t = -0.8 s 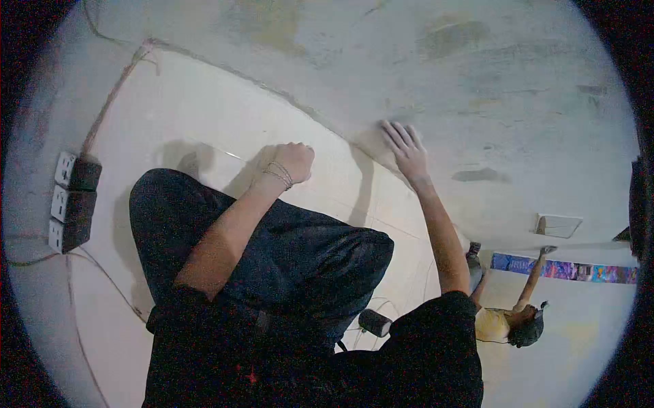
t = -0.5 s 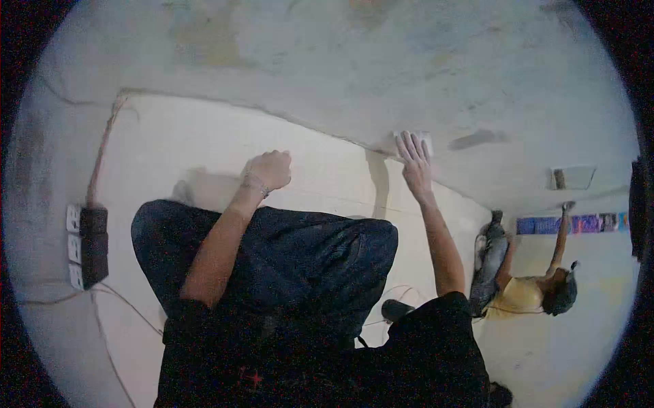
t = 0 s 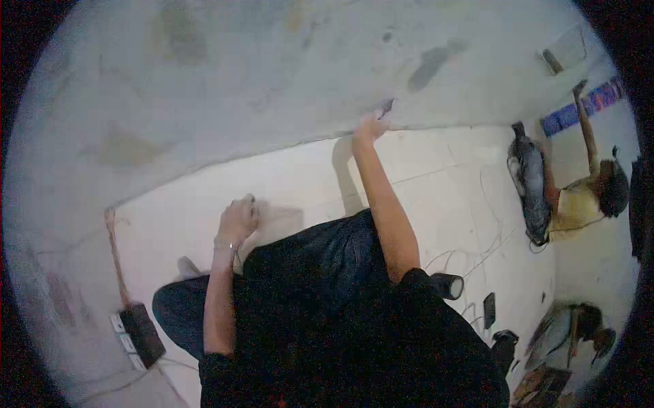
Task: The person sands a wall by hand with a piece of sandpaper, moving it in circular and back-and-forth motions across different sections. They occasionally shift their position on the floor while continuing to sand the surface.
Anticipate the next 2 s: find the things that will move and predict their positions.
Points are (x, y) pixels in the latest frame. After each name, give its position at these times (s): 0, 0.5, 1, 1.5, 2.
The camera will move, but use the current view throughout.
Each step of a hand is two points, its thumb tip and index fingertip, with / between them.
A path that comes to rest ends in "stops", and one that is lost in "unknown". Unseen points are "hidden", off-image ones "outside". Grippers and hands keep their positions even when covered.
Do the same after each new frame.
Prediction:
piece of sandpaper: (383, 109) (393, 109) (408, 110) (361, 110) (303, 109)
right hand: (377, 109)/(390, 105) (395, 103)/(406, 100) (395, 106)/(414, 101) (351, 107)/(372, 97) (294, 105)/(319, 93)

